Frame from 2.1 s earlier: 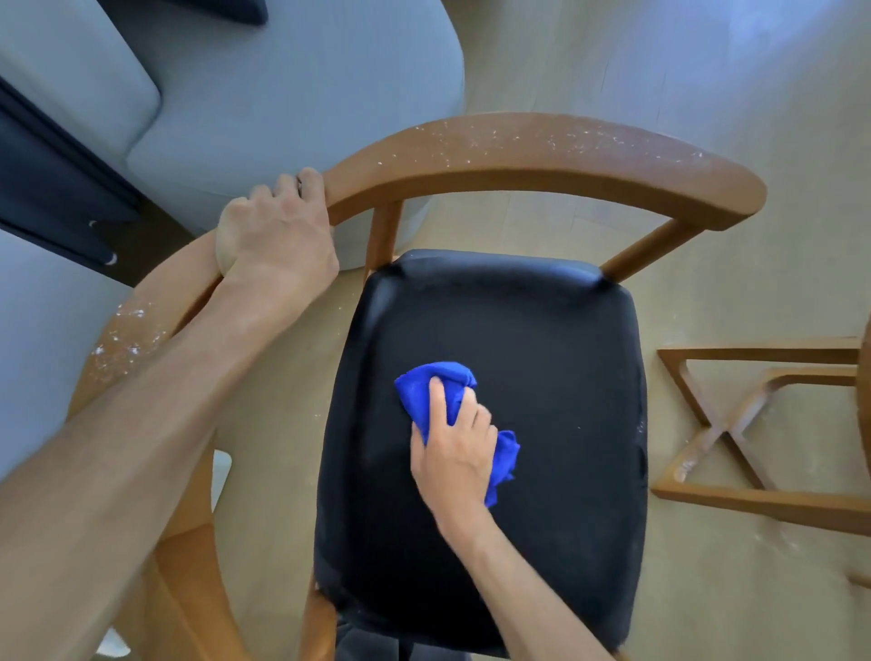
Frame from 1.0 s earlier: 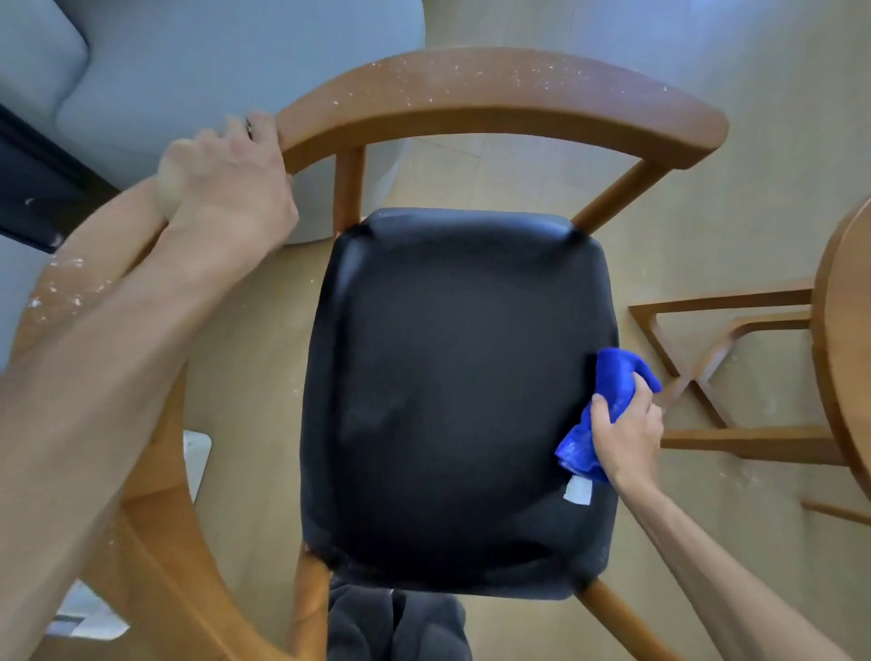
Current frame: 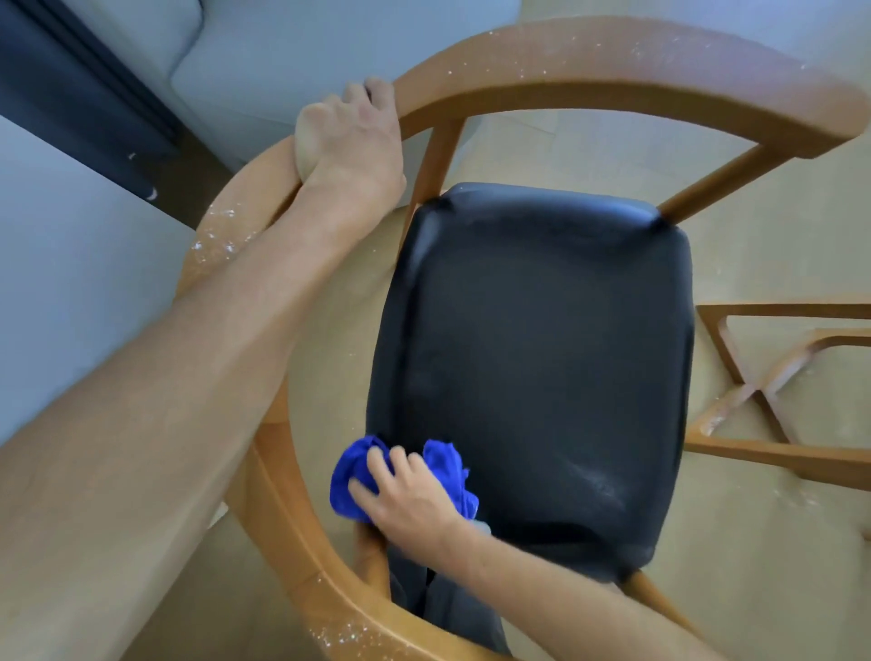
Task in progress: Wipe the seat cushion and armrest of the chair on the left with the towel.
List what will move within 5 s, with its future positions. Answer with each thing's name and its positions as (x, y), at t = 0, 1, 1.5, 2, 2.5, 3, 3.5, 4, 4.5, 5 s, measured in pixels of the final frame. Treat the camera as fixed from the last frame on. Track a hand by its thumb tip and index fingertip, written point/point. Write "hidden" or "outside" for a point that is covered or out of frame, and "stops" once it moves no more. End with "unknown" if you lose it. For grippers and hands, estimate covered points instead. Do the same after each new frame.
blue towel: (403, 480) (712, 433) (642, 307) (495, 217) (483, 245) (682, 348) (412, 471) (460, 230) (529, 509) (593, 422)
left hand: (382, 131)/(365, 68) (377, 134)/(360, 85) (381, 132)/(362, 73) (386, 133)/(365, 69) (384, 143)/(360, 98) (384, 136)/(359, 100) (384, 133)/(363, 82) (384, 142)/(363, 77) (382, 136)/(363, 85) (384, 138)/(371, 66)
right hand: (393, 514)/(375, 486) (702, 431)/(715, 403) (631, 269)/(670, 264) (460, 184)/(479, 181) (463, 258)/(446, 230) (682, 318)/(694, 303) (384, 509)/(376, 469) (425, 229)/(418, 204) (599, 434)/(588, 453) (569, 440)/(562, 399)

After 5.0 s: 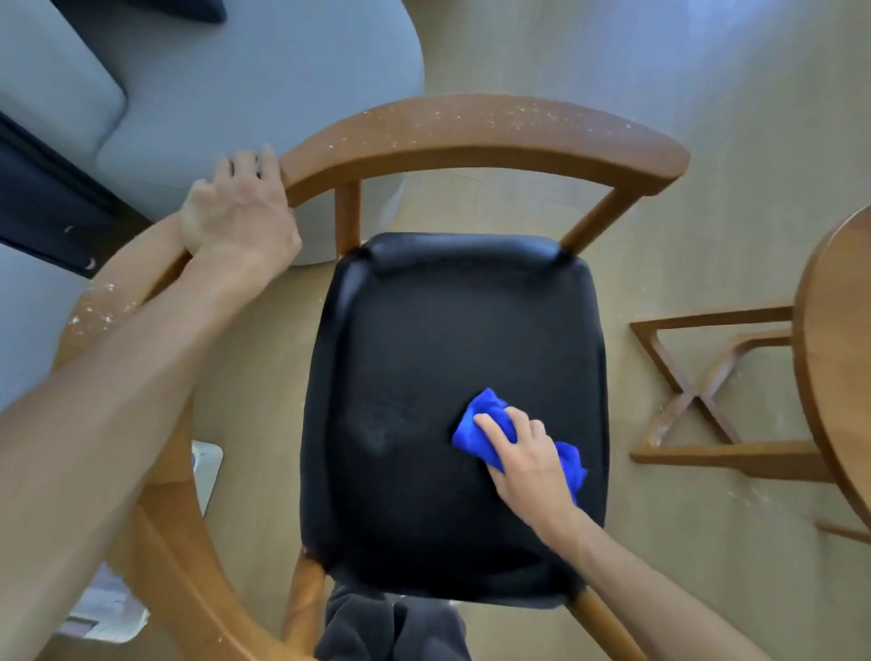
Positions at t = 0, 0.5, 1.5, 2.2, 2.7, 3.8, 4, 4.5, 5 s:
blue towel: (517, 443) (471, 575) outside outside outside outside outside (155, 575) (139, 534)
left hand: (280, 205)/(261, 146) (352, 356)/(345, 277) (248, 540)/(254, 476) (264, 562)/(267, 507) (269, 546)/(260, 502) outside outside (216, 595)/(209, 562) (208, 557)/(195, 527)
right hand: (498, 464)/(487, 424) (450, 526)/(471, 467) outside outside outside outside outside outside (247, 617)/(246, 645)

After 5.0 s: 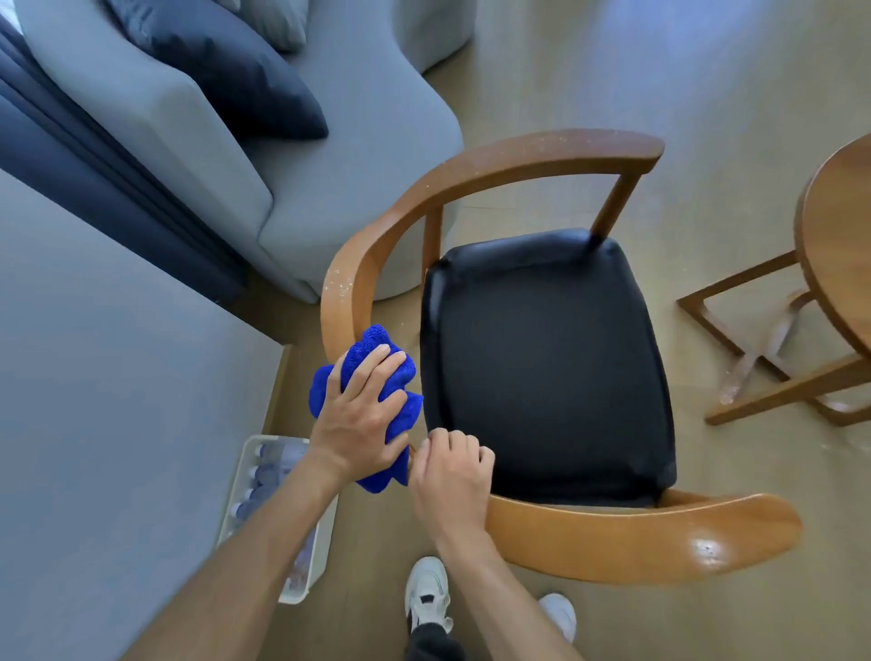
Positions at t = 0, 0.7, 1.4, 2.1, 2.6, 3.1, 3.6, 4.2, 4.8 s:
blue towel: (367, 406) (350, 278) (348, 298) (348, 333) (375, 282) (398, 238) (418, 200) (423, 200) (464, 166)
left hand: (406, 418)/(394, 404) (372, 279)/(378, 273) (369, 306)/(373, 297) (378, 328)/(372, 296) unknown
right hand: (437, 442)/(436, 467) (407, 429)/(430, 439) (409, 416)/(428, 434) (404, 406)/(420, 431) unknown

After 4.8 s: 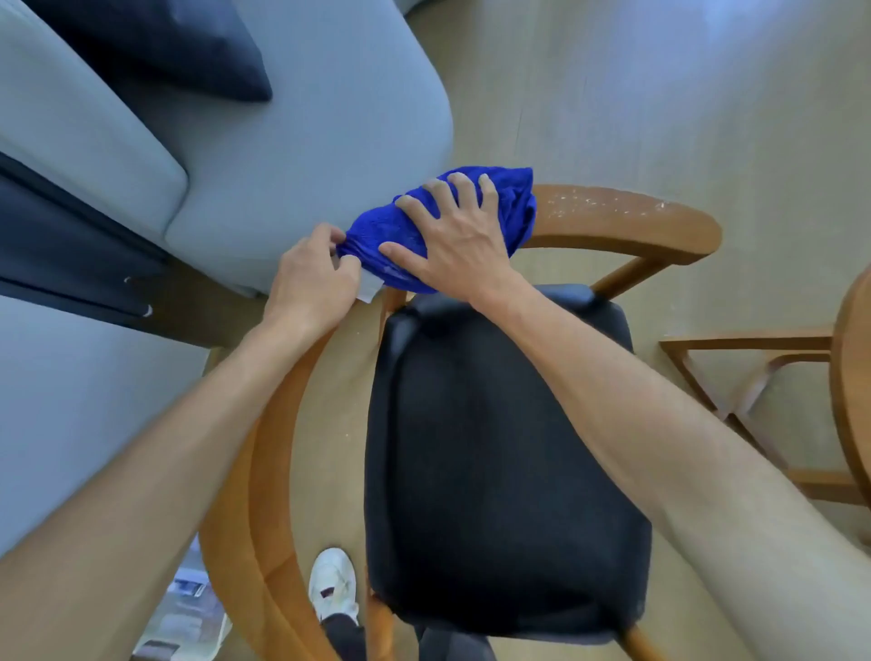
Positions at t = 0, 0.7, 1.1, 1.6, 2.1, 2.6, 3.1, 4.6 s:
blue towel: (446, 225) (619, 217) (545, 211) (591, 208) (652, 223) (488, 214) (558, 210) (591, 344)
left hand: (345, 251)/(344, 241) (382, 222)/(367, 247) (382, 222)/(366, 250) (383, 223)/(368, 247) (383, 220)/(368, 251) (350, 202)/(369, 226) (346, 218)/(329, 210) (516, 314)/(507, 206)
right hand: (388, 243)/(415, 207) (562, 191)/(591, 177) (501, 207)/(528, 187) (543, 178)/(573, 182) (619, 194)/(638, 194) (433, 204)/(461, 200) (520, 206)/(541, 183) (650, 291)/(641, 256)

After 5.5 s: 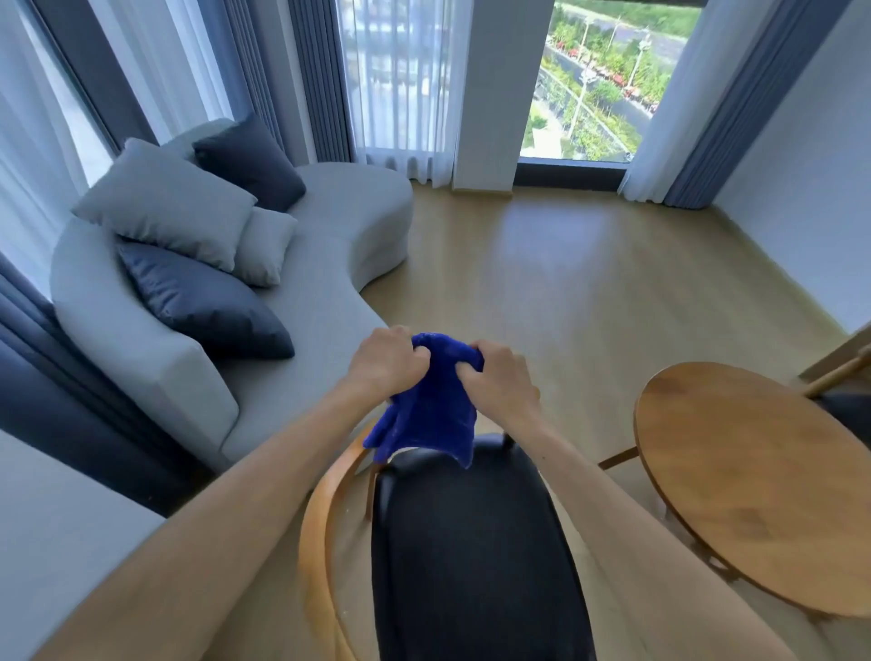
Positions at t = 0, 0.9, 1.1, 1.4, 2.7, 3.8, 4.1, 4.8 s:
blue towel: (429, 398) (475, 418) (480, 481) (473, 539) (446, 571) (432, 461) (485, 459) (542, 484)
left hand: (412, 349)/(407, 360) (477, 383)/(467, 358) (469, 441)/(459, 432) (398, 466)/(393, 454) (386, 420)/(367, 419) stops
right hand: (464, 362)/(462, 371) (467, 421)/(470, 377) (472, 474)/(479, 439) (473, 532)/(467, 505) (453, 583)/(424, 560) (430, 456)/(419, 437) (480, 453)/(487, 434) (540, 489)/(529, 465)

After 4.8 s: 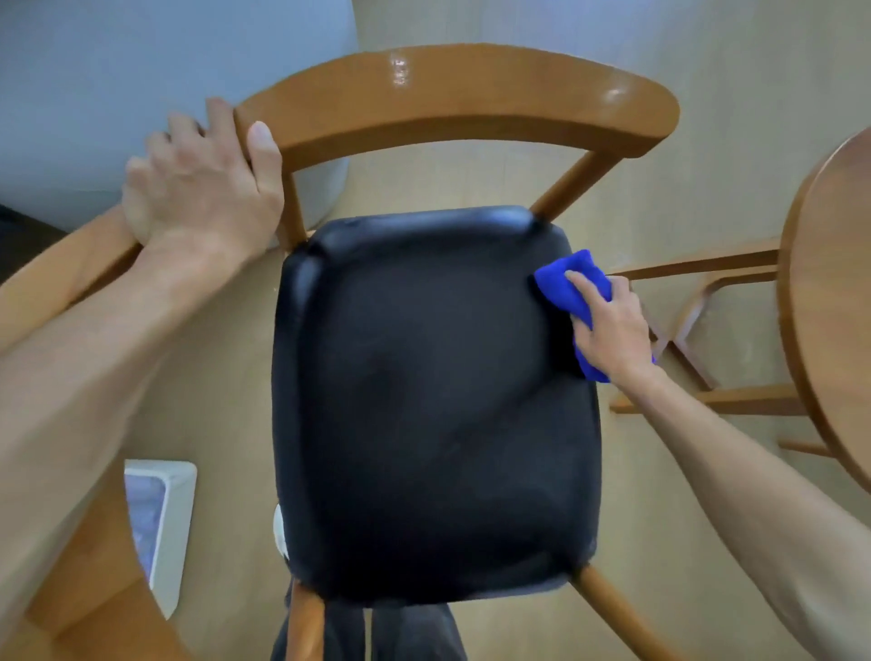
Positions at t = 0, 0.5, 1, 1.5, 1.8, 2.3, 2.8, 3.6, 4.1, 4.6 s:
blue towel: (588, 311) (530, 471) (539, 475) (540, 461) (550, 511) (598, 538) (607, 499) (554, 382) (538, 362) (472, 440)
left hand: (255, 119)/(205, 114) (263, 133)/(212, 88) (463, 449)/(455, 381) (448, 494)/(445, 397) (445, 497)/(443, 398) (444, 499)/(442, 399) (446, 498)/(444, 397) (447, 496)/(441, 396) (419, 498)/(374, 411) (422, 495)/(373, 411)
right hand: (582, 318)/(573, 275) (542, 482)/(501, 470) (534, 515)/(503, 474) (544, 488)/(506, 447) (562, 537)/(518, 521) (621, 532)/(578, 552) (623, 515)/(591, 507) (552, 389)/(555, 345) (537, 387)/(528, 343) (490, 459)/(452, 442)

